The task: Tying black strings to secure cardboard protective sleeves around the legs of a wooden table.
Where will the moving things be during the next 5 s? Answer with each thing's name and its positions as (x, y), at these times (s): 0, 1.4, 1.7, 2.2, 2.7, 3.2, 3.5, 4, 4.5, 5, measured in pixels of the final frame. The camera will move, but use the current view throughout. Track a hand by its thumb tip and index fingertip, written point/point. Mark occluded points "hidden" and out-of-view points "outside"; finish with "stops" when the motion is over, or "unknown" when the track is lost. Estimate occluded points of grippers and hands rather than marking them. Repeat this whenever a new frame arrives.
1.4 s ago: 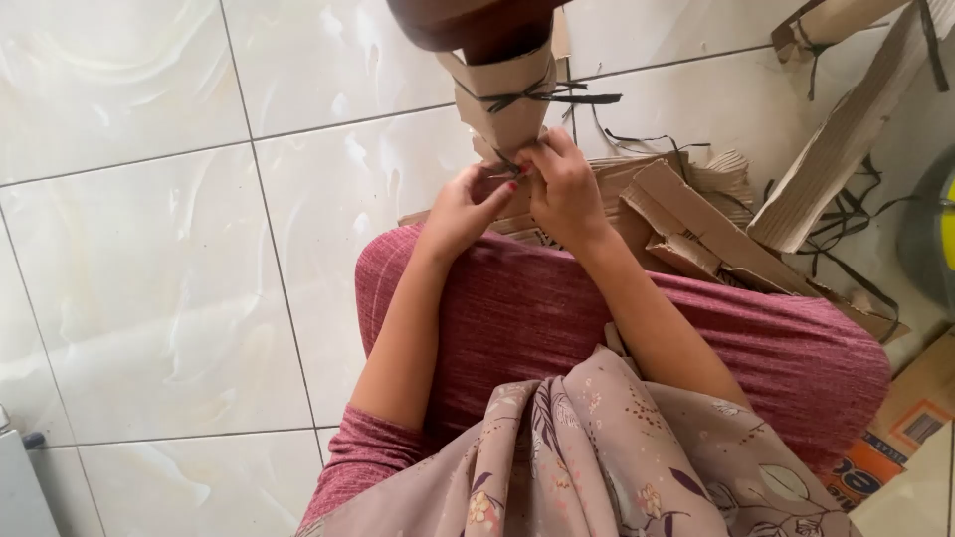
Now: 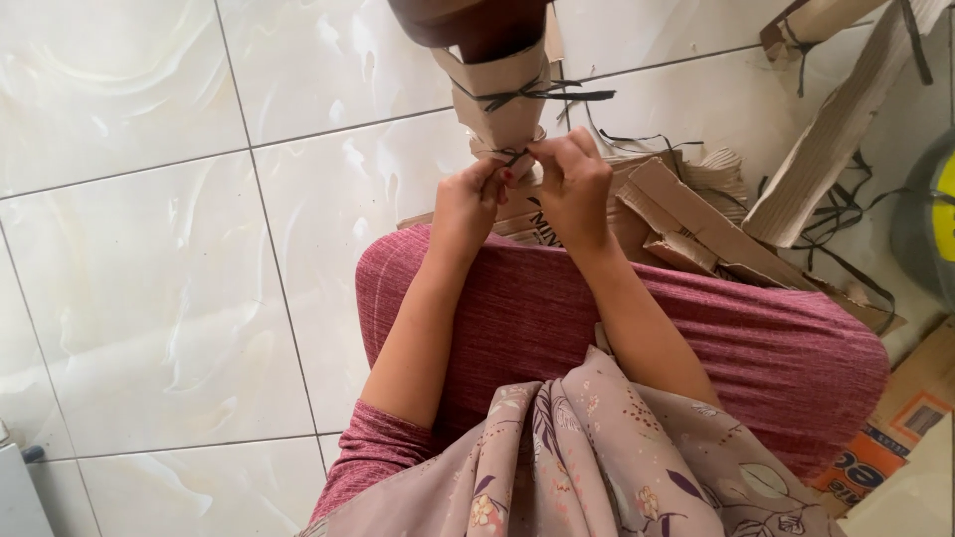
short black string: (510, 155) (542, 139) (538, 133) (536, 132) (534, 144) (537, 139) (531, 141) (521, 151) stops
left hand: (502, 173)/(513, 177) (530, 146)/(532, 150) (530, 143)/(532, 147) (526, 144)/(535, 150) (520, 144)/(536, 154) (514, 151)/(527, 155) (512, 151)/(524, 157) (513, 161)/(523, 163) (518, 176)/(520, 170) (518, 178)/(519, 169)
right hand: (542, 144)/(529, 151) (549, 141)/(557, 130) (548, 145)/(561, 134) (569, 141)/(541, 141) (543, 123)/(544, 137) (555, 152)/(548, 137) (541, 141)/(533, 140) (527, 154)/(527, 146) (536, 164)/(531, 156) (525, 147)/(522, 147)

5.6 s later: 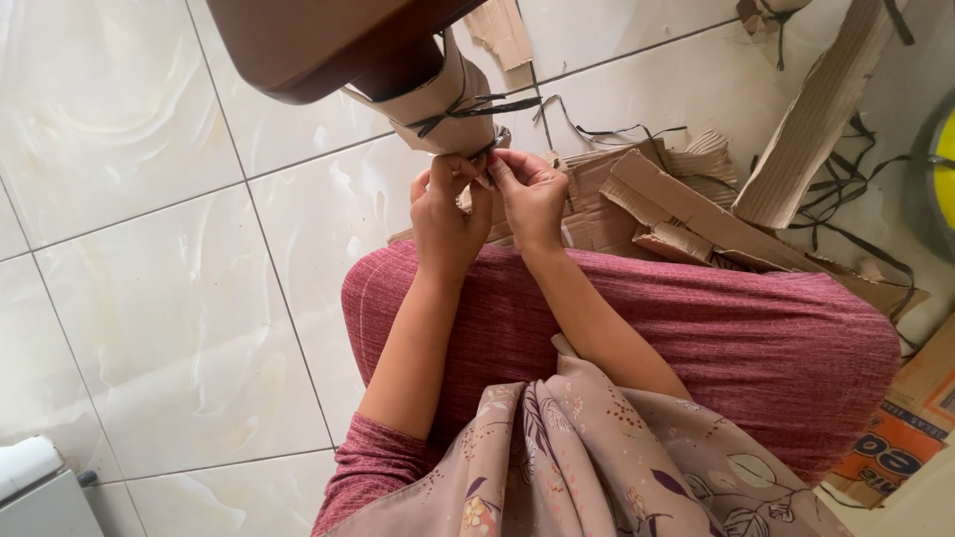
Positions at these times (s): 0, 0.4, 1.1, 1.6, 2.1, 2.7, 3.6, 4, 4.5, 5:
thin black string: hidden hidden hidden hidden hidden hidden (687, 190) (673, 190) (611, 192) (543, 208)
long folded cardboard strip: (737, 237) (737, 237) (737, 237) (737, 237) (737, 237) (737, 237) (750, 264) (752, 246) stops
left hand: (475, 185)/(470, 180) (476, 189)/(474, 178) (474, 169)/(462, 176) (475, 168)/(454, 184) (470, 178)/(446, 177) (603, 287)/(591, 284) (592, 260)/(606, 235) (639, 222)/(637, 190) (578, 176)/(597, 187) (491, 235)/(494, 247)
right hand: (488, 154)/(492, 151) (490, 158)/(488, 151) (493, 159)/(483, 160) (486, 165)/(485, 157) (515, 150)/(531, 126) (668, 189)/(671, 177) (695, 193)/(688, 187) (675, 176)/(673, 166) (628, 192)/(622, 192) (594, 176)/(596, 174)

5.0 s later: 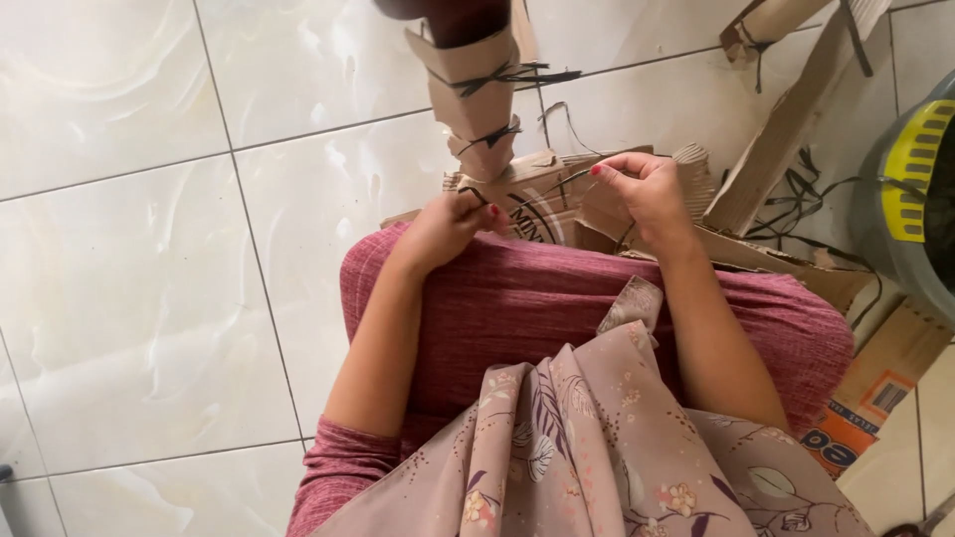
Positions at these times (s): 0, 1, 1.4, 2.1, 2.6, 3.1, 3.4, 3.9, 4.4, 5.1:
thin black string: (546, 191) (533, 201) (539, 174) (548, 112) (537, 136) (478, 136) (474, 138) (467, 145) (511, 144) (486, 176)
left hand: (497, 211)/(497, 225) (497, 194)/(496, 212) (441, 167)/(446, 162) (413, 131)/(418, 118) (415, 125)/(419, 115) (451, 163)/(444, 143) (448, 150)/(450, 147) (422, 164)/(414, 158) (442, 200)/(449, 193) (444, 200)/(456, 201)
right hand: (595, 165)/(596, 165) (571, 210)/(570, 203) (623, 167)/(622, 161) (567, 103)/(567, 106) (541, 125)/(540, 129) (545, 129)/(546, 118) (542, 129)/(544, 123) (547, 117)/(536, 127) (545, 171)/(532, 188) (532, 184)/(527, 200)

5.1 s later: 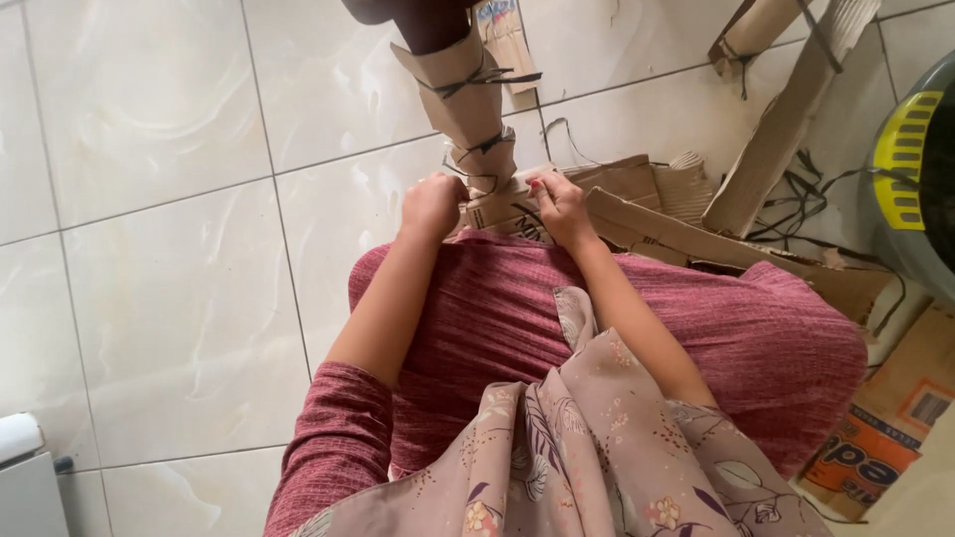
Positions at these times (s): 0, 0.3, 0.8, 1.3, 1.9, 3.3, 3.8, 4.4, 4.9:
thin black string: (489, 176) (489, 188) (484, 174) (458, 183) (524, 175) (533, 145) (495, 150) (456, 134) (483, 171)
left hand: (453, 200)/(463, 201) (447, 195)/(455, 196) (431, 181)/(432, 181) (448, 189)/(458, 188) (450, 202)/(450, 203) (430, 164)/(430, 159) (454, 171)/(447, 146) (412, 159)/(408, 160) (456, 227)/(456, 224)
right hand: (532, 180)/(528, 196) (539, 171)/(537, 179) (532, 164)/(530, 162) (470, 198)/(463, 185) (595, 153)/(586, 157) (543, 152)/(547, 151) (532, 143)/(530, 141) (527, 142)/(529, 140) (510, 183)/(509, 177)

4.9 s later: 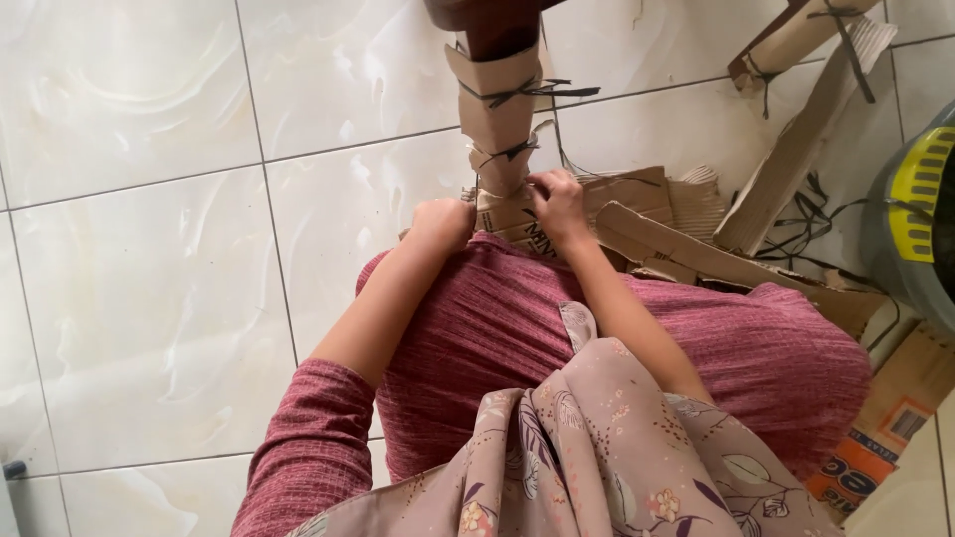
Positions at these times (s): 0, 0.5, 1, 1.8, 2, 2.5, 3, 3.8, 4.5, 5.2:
thin black string: (498, 173) (502, 186) (514, 185) (514, 174) (511, 173) (489, 172) (482, 179) (495, 169) stops
left hand: (467, 230)/(466, 227) (502, 223)/(501, 223) (504, 178)/(503, 180) (505, 164)/(496, 169) (505, 177)/(499, 178) (489, 177)/(484, 181) (477, 173)/(471, 160) (474, 190)/(476, 181) (484, 174)/(482, 175) (486, 168)/(488, 173)
right hand: (526, 187)/(525, 181) (514, 196)/(510, 188) (521, 197)/(514, 190) (511, 198)/(510, 194) (508, 184)/(506, 180) (492, 176)/(492, 175) (497, 184)/(493, 180) (526, 169)/(518, 172) (526, 162)/(520, 163) (504, 165)/(506, 166)

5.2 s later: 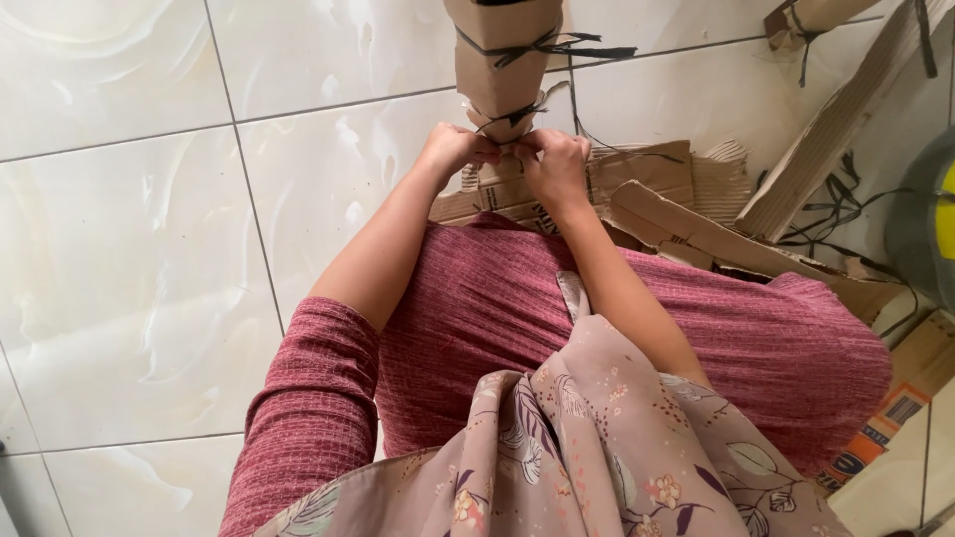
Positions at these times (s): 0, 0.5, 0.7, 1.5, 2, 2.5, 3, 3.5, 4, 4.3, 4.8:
right hand: (516, 144)/(518, 146) (520, 140)/(521, 141) (519, 141)/(517, 140) (497, 154)/(497, 155) (492, 162)/(495, 163) (496, 158)/(501, 150) (501, 157)/(510, 156) (502, 160)/(502, 154) (502, 155)/(498, 157) (506, 151)/(499, 148) (513, 149)/(504, 146)

